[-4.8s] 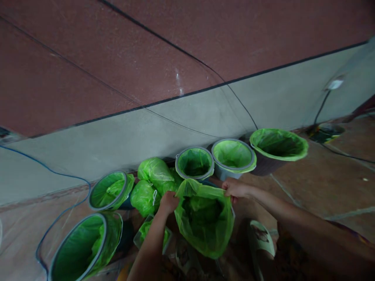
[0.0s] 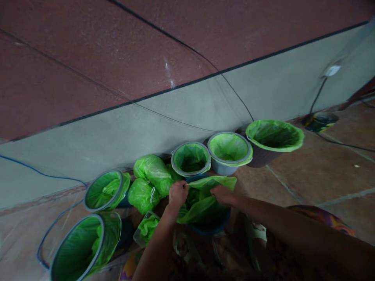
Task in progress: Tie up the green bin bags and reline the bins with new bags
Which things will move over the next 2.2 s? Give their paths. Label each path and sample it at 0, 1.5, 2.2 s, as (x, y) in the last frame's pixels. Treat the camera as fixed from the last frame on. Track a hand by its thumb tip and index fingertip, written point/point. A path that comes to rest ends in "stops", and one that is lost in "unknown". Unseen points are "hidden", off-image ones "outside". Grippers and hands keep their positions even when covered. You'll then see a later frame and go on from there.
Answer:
left hand: (186, 185)/(188, 188) (211, 198)/(210, 194) (210, 204)/(214, 207)

